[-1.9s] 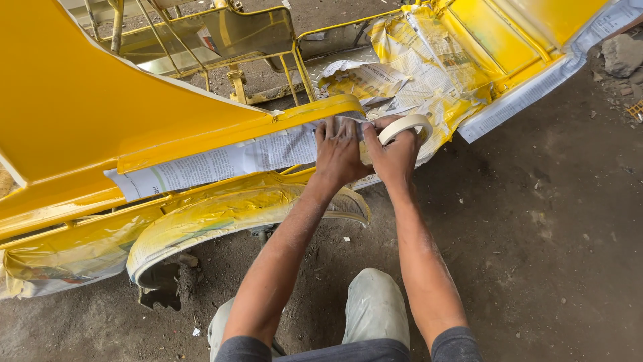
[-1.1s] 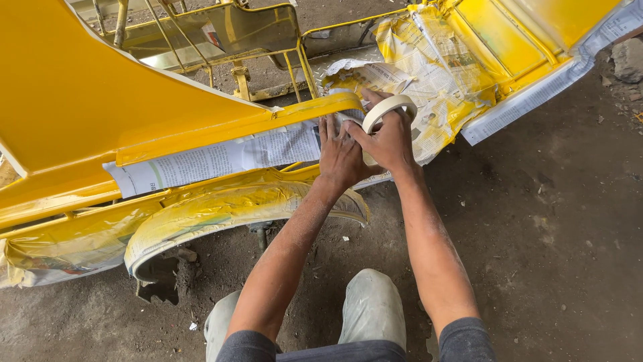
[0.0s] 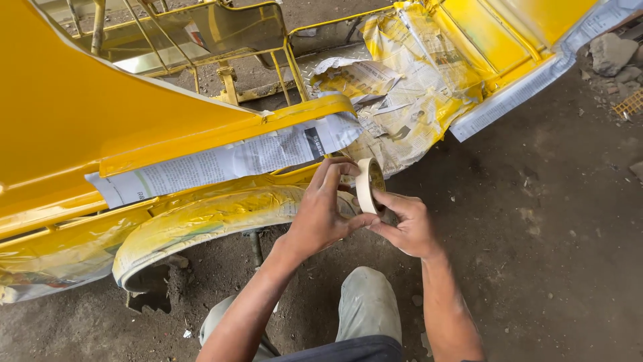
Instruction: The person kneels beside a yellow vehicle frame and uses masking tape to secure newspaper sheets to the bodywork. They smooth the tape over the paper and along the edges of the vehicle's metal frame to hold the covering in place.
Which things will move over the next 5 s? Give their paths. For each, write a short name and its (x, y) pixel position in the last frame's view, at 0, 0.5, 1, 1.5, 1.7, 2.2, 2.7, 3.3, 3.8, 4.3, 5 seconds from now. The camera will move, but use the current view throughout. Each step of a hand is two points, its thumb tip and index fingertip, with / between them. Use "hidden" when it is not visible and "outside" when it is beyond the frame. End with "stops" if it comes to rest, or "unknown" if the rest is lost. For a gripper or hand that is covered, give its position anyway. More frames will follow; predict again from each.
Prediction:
roll of masking tape: (370, 186) (359, 195) (348, 203) (385, 188) (368, 232) (333, 216) hidden hidden hidden hidden hidden
short piece of masking tape: hidden hidden hidden (346, 215) (328, 209) (335, 170) hidden hidden hidden hidden hidden
left hand: (377, 219)/(357, 168) (356, 232)/(335, 207) (329, 210)/(325, 197) (336, 225)/(330, 220) (319, 218)/(320, 214) (330, 220)/(324, 193) (348, 188)/(328, 149) (349, 175)/(324, 142) (321, 173)/(305, 155) (321, 170)/(305, 150) (322, 178)/(304, 158)
right hand: (367, 224)/(368, 187) (357, 232)/(354, 200) (345, 239)/(338, 209) (409, 186)/(403, 203) (364, 219)/(370, 188) (335, 183)/(338, 173) (322, 121)/(318, 125) (315, 126)/(308, 129) (306, 136)/(301, 139) (300, 138)/(295, 143) (304, 147)/(300, 152)

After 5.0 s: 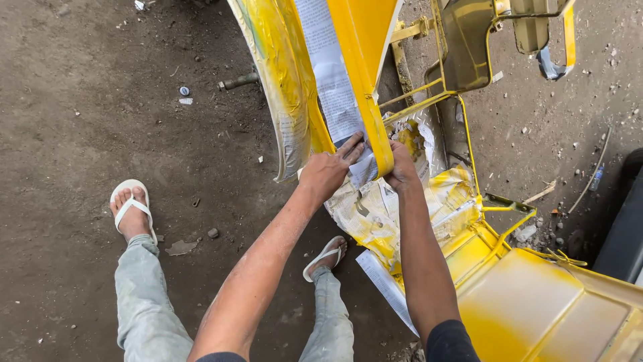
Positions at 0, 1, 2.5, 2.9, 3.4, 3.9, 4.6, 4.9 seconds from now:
left hand: (340, 166)/(361, 145) (347, 169)/(376, 147) outside outside outside outside outside outside
right hand: (374, 145)/(368, 141) (380, 154)/(371, 153) outside outside outside outside outside outside

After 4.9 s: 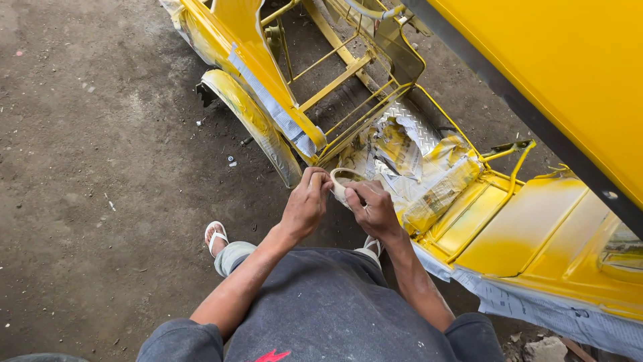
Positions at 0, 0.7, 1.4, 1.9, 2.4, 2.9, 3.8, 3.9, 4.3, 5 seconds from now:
roll of masking tape: (349, 187) (364, 165) (339, 120) (333, 129) (333, 143) (354, 202) (333, 214) (334, 213) (328, 217) (325, 215)
short piece of masking tape: hidden (334, 175) (317, 134) (308, 144) hidden hidden hidden hidden hidden hidden
left hand: (330, 181)/(327, 178) (324, 169)/(329, 178) (315, 142)/(296, 137) (309, 144)/(300, 143) (305, 142)/(303, 137) (322, 159)/(313, 139) (327, 235)/(322, 210) (328, 236)/(321, 215) (318, 235)/(315, 222) (315, 237)/(309, 228)
right hand: (347, 191)/(343, 184) (338, 181)/(335, 161) (322, 128)/(319, 127) (316, 143)/(314, 135) (322, 158)/(310, 144) (344, 205)/(356, 205) (329, 240)/(326, 225) (329, 238)/(325, 222) (319, 239)/(316, 222) (318, 240)/(313, 221)

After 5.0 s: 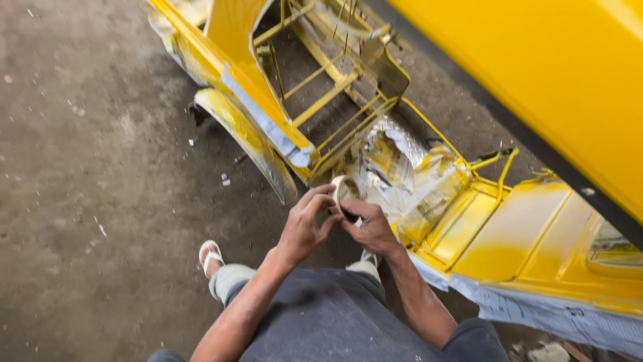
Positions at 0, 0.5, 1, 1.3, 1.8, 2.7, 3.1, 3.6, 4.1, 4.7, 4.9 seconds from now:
roll of masking tape: (346, 197) (344, 193) (339, 194) (339, 195) (337, 196) (343, 173) (348, 183) (377, 163) (365, 149) (345, 154) (335, 167)
short piece of masking tape: hidden hidden hidden hidden hidden hidden hidden (316, 162) (303, 169) (314, 170) hidden
left hand: (338, 216)/(334, 208) (335, 211)/(331, 199) (331, 209)/(328, 187) (328, 208)/(327, 195) (324, 197)/(325, 184) (323, 189)/(319, 181) (325, 194)/(323, 191) (308, 151)/(316, 160) (299, 168)/(288, 164) (317, 176)/(306, 170) (317, 171)/(299, 160)
right hand: (339, 221)/(334, 204) (333, 214)/(330, 197) (329, 213)/(328, 197) (326, 213)/(323, 197) (324, 209)/(322, 192) (330, 198)/(328, 179) (339, 190)/(348, 194) (339, 165)/(339, 152) (341, 154)/(341, 152) (321, 164)/(320, 160) (315, 173)/(317, 155)

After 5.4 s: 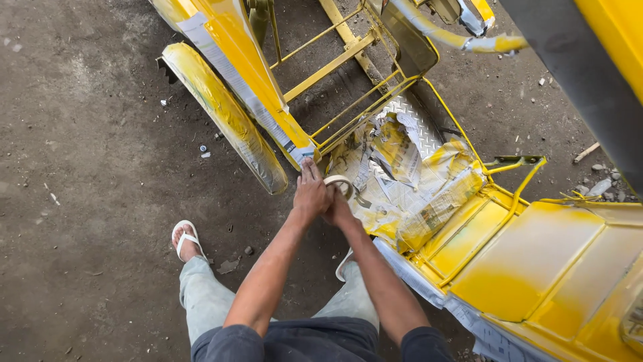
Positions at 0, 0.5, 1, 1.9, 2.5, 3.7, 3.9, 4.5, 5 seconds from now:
roll of masking tape: (338, 187) (348, 243) (376, 309) (398, 346) (363, 339) (326, 220) (306, 183) (316, 146) (320, 114)
short piece of masking tape: hidden hidden hidden hidden hidden (279, 230) (277, 201) (291, 148) (293, 144)
left hand: (331, 180)/(306, 157) (352, 266)/(339, 222) (360, 341)/(362, 316) outside/(349, 361) (338, 358)/(337, 350) (268, 228)/(271, 226) (268, 196)/(268, 192) (287, 136)/(289, 138) (285, 140)/(284, 139)
right hand: (314, 206)/(316, 183) (334, 262)/(338, 244) (346, 329)/(350, 310) outside/(356, 347) (336, 359)/(338, 342) (292, 239)/(308, 195) (278, 193)/(293, 167) (293, 144)/(309, 135) (297, 138)/(311, 116)

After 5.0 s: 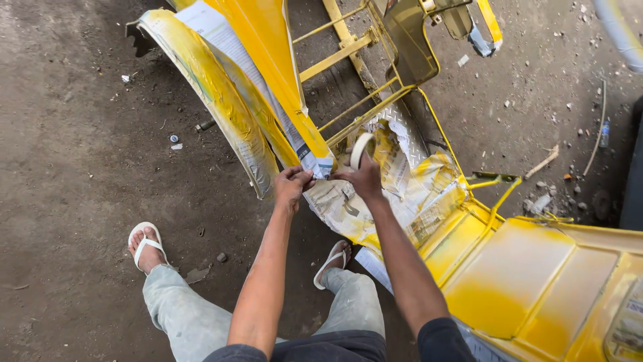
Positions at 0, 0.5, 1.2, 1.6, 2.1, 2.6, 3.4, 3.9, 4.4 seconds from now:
roll of masking tape: (362, 151) (368, 159) (402, 222) outside outside outside hidden hidden outside
left hand: (309, 171)/(305, 168) (295, 145)/(274, 133) (275, 227)/(270, 208) outside outside outside unknown
right hand: (332, 174)/(349, 151) (332, 165)/(363, 141) (372, 227)/(386, 222) outside outside outside unknown

